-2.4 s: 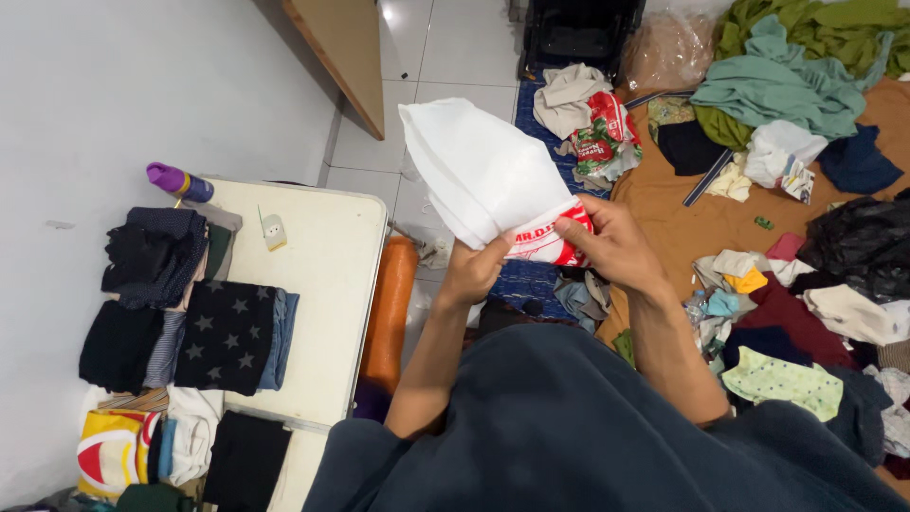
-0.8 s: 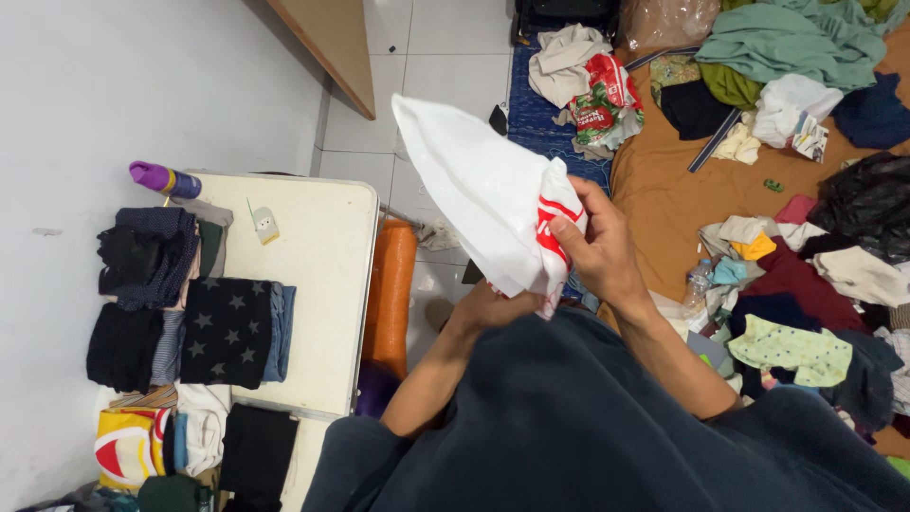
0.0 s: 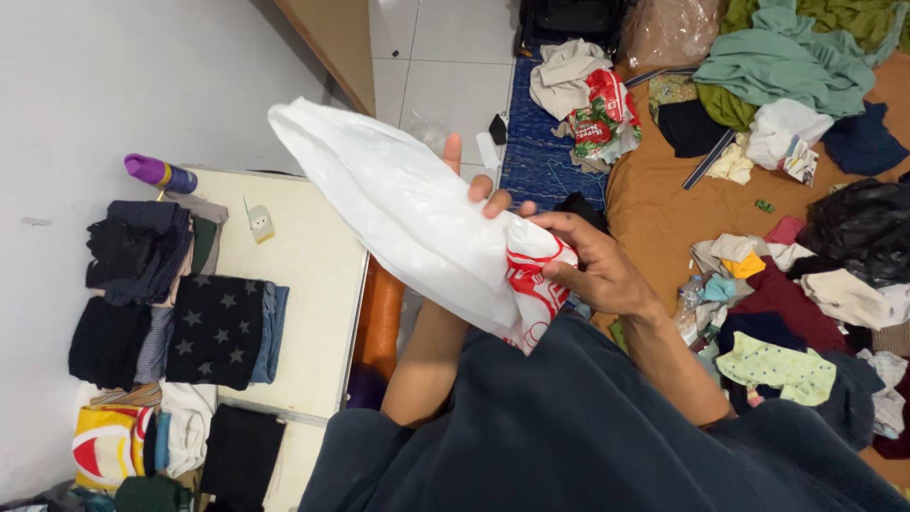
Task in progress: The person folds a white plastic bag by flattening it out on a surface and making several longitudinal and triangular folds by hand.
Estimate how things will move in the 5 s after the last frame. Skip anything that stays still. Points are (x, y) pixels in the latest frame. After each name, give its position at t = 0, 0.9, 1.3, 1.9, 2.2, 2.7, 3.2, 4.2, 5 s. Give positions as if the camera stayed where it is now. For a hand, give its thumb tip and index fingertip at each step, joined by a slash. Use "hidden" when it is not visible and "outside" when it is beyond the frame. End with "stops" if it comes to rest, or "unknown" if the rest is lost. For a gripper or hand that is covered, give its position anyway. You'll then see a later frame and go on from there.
white plastic bag with red print: (434, 225) (505, 290) (516, 244) (525, 239) (545, 267) (548, 184) (539, 198) (555, 217) (538, 215)
left hand: (415, 191)/(460, 138) (512, 193)/(546, 215) (523, 201)/(529, 184) (511, 210)/(535, 180) (540, 223)/(559, 198) (533, 168)/(517, 126) (530, 182)/(512, 134) (533, 212)/(517, 158) (504, 203)/(520, 198)
right hand: (544, 267)/(534, 227) (547, 234)/(542, 222) (571, 190)/(553, 170) (609, 157)/(591, 157) (613, 181)/(594, 188) (546, 195)/(531, 134) (534, 210)/(527, 197) (541, 191)/(532, 161) (534, 191)/(531, 166)

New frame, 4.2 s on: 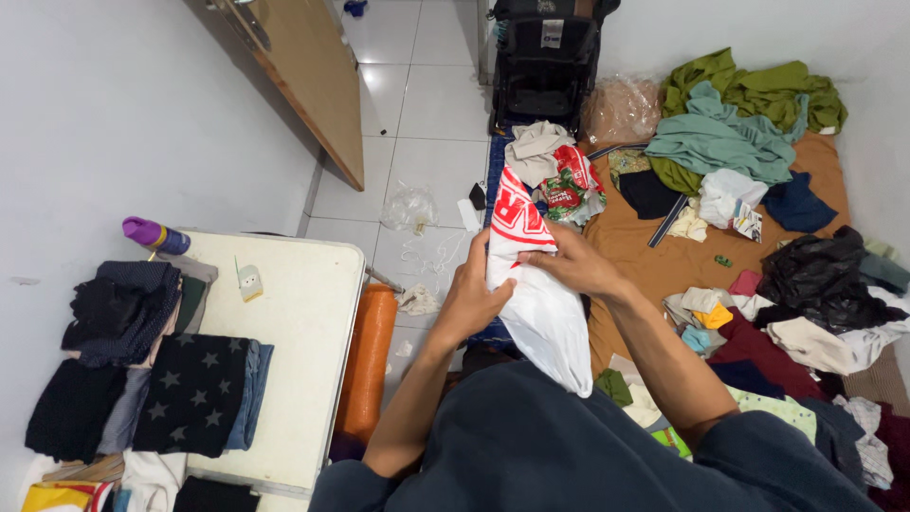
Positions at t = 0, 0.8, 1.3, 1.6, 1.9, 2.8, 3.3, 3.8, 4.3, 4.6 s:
white plastic bag with red print: (532, 282) (517, 280) (519, 284) (520, 305) (510, 319) (523, 299) (535, 298) (530, 263) (532, 264) (523, 235)
left hand: (512, 278)/(496, 232) (486, 271)/(500, 266) (489, 268)/(494, 289) (499, 278)/(498, 260) (504, 277)/(500, 269) (497, 278)/(498, 233) (511, 279)/(497, 249) (509, 264)/(494, 237) (505, 257)/(492, 235) (495, 247)/(478, 239)
right hand: (518, 260)/(509, 234) (512, 260)/(508, 238) (527, 249)/(513, 251) (513, 270)/(506, 273) (497, 313)/(485, 286) (514, 288)/(504, 279) (552, 279)/(531, 273) (540, 284)/(537, 240) (565, 259)/(572, 237) (516, 275)/(521, 242)

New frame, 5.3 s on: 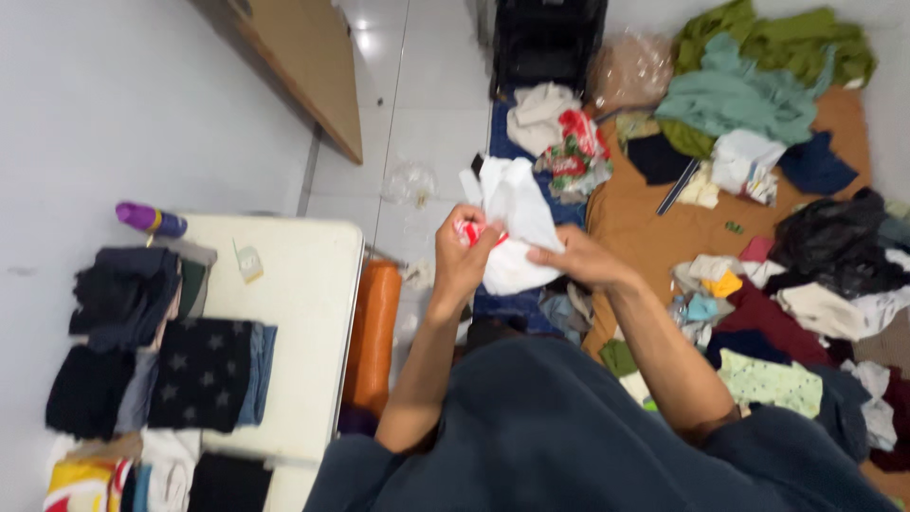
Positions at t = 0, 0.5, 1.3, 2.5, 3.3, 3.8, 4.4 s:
white plastic bag with red print: (512, 228) (487, 240) (499, 258) (505, 263) (512, 307) (502, 299) (500, 319)
left hand: (498, 225)/(487, 228) (470, 241)/(456, 204) (475, 215)/(482, 197) (508, 252)/(502, 239) (513, 273)/(532, 265) (504, 236)/(526, 274) (510, 244)/(552, 264)
right hand: (528, 258)/(522, 259) (513, 248)/(504, 230) (517, 237)/(498, 222) (508, 265)/(499, 269) (511, 290)/(512, 280) (519, 336)/(515, 284) (523, 314)/(506, 292)

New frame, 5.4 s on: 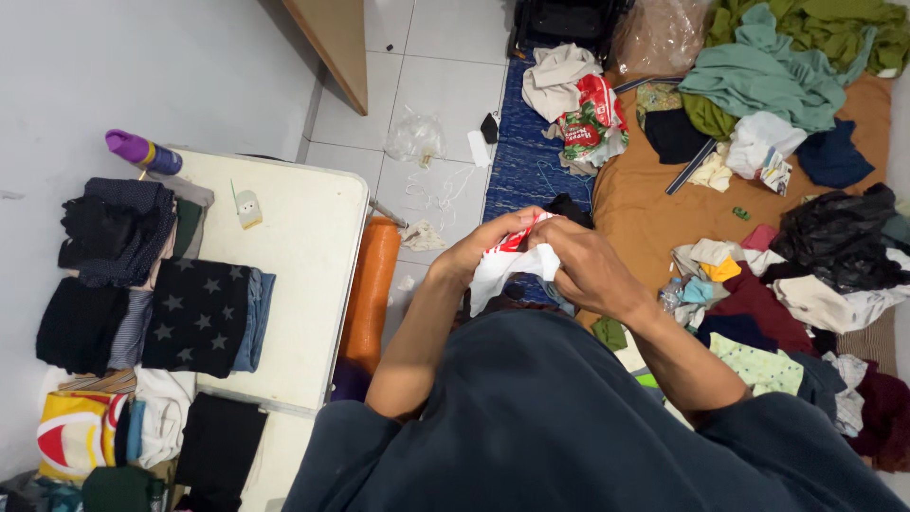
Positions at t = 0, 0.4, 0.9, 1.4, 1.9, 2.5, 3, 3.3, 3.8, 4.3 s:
white plastic bag with red print: (508, 260) (509, 270) (531, 245) (539, 235) (530, 240) (472, 241) (400, 276) (354, 278) (304, 265) (291, 276)
left hand: (525, 219)/(550, 225) (515, 213)/(541, 237) (537, 262)/(530, 239) (533, 247)/(538, 231) (531, 254)/(536, 240) (474, 248)/(471, 236) (394, 263)/(392, 279) (331, 269)/(342, 279) (302, 283)/(293, 250) (297, 296)/(315, 274)
right hand: (551, 260)/(534, 243) (529, 238)/(528, 229) (545, 220)/(551, 210) (551, 254)/(551, 214) (543, 242)/(547, 235) (488, 277)/(480, 249) (420, 296)/(408, 284) (374, 297)/(349, 266) (332, 276)/(320, 261) (307, 276)/(296, 260)

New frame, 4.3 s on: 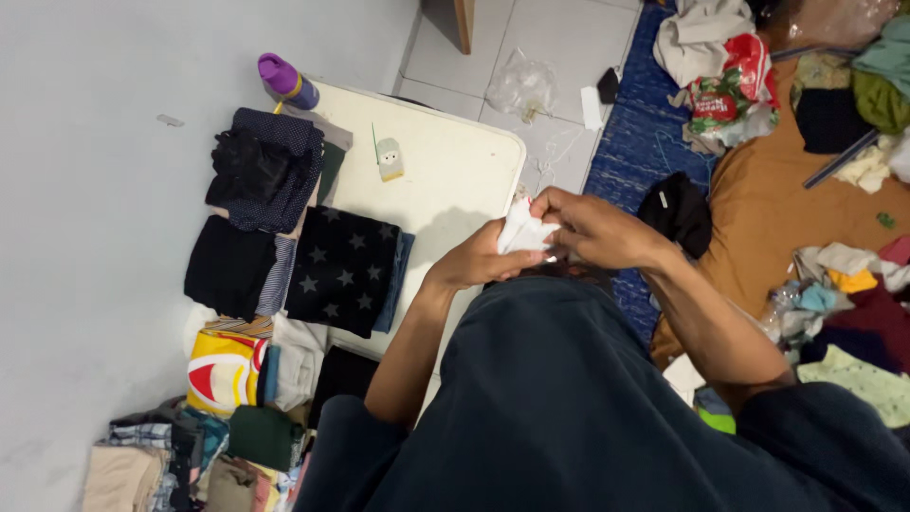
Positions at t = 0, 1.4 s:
white plastic bag with red print: (525, 232) (435, 242)
left hand: (535, 254)/(545, 232) (419, 242)/(416, 235)
right hand: (548, 235)/(532, 215) (417, 218)/(412, 223)

